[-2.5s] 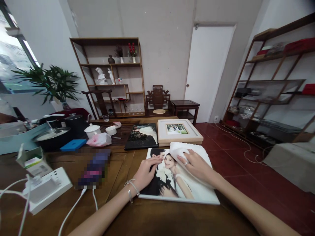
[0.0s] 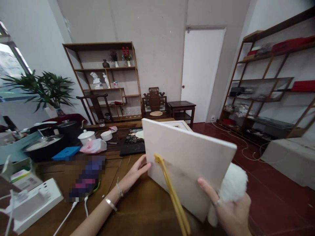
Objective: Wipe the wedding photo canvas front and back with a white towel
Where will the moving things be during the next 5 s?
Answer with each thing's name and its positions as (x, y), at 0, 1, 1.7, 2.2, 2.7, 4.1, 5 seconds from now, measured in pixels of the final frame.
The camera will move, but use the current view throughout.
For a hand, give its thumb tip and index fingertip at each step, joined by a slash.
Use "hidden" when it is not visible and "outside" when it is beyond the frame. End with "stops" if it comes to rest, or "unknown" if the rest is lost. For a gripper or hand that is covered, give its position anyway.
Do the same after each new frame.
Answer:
white towel: hidden (213, 162) (211, 179) (210, 165) hidden (192, 155) (188, 171)
white wedding photo canvas with wooden stand: (183, 170) (174, 192) (173, 183) (166, 185) (165, 187) (166, 181) (167, 180)
left hand: (149, 161)/(153, 156) (148, 162)/(142, 174) (149, 164)/(148, 155) (151, 165)/(145, 156) (151, 168)/(146, 159) (156, 174)/(154, 161) (150, 169)/(151, 160)

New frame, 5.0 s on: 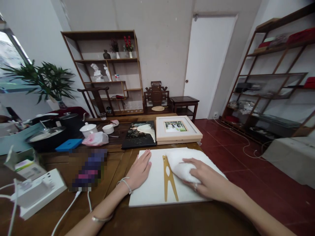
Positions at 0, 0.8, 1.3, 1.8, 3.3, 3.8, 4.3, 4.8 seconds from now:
white towel: (191, 167) (190, 165) (200, 181) (185, 156) (171, 158) (172, 183) (170, 165) (171, 167)
right hand: (190, 183)/(191, 185) (185, 177)/(185, 178) (199, 200)/(194, 200) (175, 167)/(176, 166) (163, 171)/(161, 169) (167, 209)/(163, 203) (161, 181)/(156, 176) (165, 179)/(162, 177)

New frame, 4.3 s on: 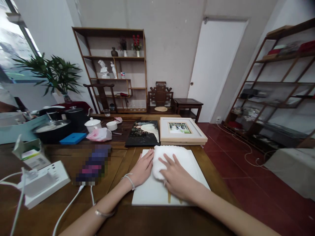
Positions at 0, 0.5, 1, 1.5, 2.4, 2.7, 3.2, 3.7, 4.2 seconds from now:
white towel: (175, 167) (176, 168) (170, 191) (180, 157) (206, 149) (193, 158) (199, 178) (198, 174) (187, 159)
right hand: (165, 182)/(160, 176) (169, 180)/(166, 178) (172, 227)/(163, 223) (177, 159)/(179, 162) (211, 165)/(201, 166) (190, 172)/(185, 171) (216, 200)/(204, 201) (206, 191)/(198, 193) (186, 167)/(179, 169)

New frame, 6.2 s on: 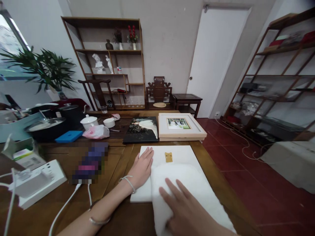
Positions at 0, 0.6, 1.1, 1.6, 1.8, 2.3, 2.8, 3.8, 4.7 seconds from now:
white towel: (185, 197) (174, 159) (181, 173) (179, 153) (193, 150) (204, 190) (192, 151) (191, 161) (196, 173)
right hand: (167, 218)/(162, 210) (166, 175)/(160, 170) (189, 194)/(178, 195) (177, 157)/(175, 159) (191, 159)/(188, 160) (225, 223)/(205, 220) (187, 161)/(187, 162) (187, 176)/(186, 177) (196, 194)/(187, 193)

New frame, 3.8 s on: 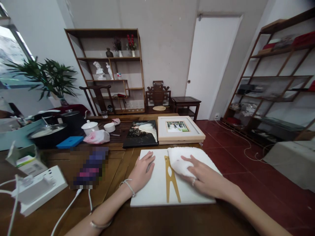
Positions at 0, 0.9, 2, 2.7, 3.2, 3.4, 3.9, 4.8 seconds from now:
white towel: (190, 164) (195, 175) (176, 179) (179, 199) (166, 159) (161, 188) (172, 161) (208, 198)
left hand: (154, 164)/(158, 158) (154, 164)/(158, 159) (152, 165)/(158, 159) (150, 163)/(158, 157) (145, 153)/(151, 148) (143, 150)/(149, 147) (152, 165)/(157, 155) (153, 165)/(156, 157)
right hand: (187, 178)/(186, 180) (196, 197)/(187, 196) (173, 207)/(169, 205) outside/(163, 229) (156, 176)/(153, 175) (153, 223)/(148, 217) (160, 166)/(163, 169) (226, 233)/outside

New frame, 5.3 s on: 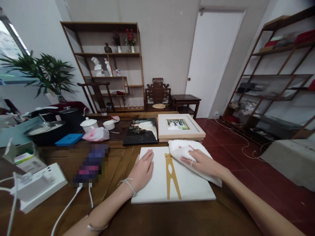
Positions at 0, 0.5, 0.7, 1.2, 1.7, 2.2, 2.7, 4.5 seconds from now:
white towel: (191, 158) (202, 185) (191, 164) (192, 192) (179, 163) (185, 190) (176, 159) (158, 151)
right hand: (183, 159)/(189, 164) (204, 199)/(208, 203) (181, 166)/(187, 171) (192, 226)/(188, 225) (176, 175)/(173, 175) (176, 227)/(172, 217) (166, 174)/(166, 174) (147, 145)/(150, 151)

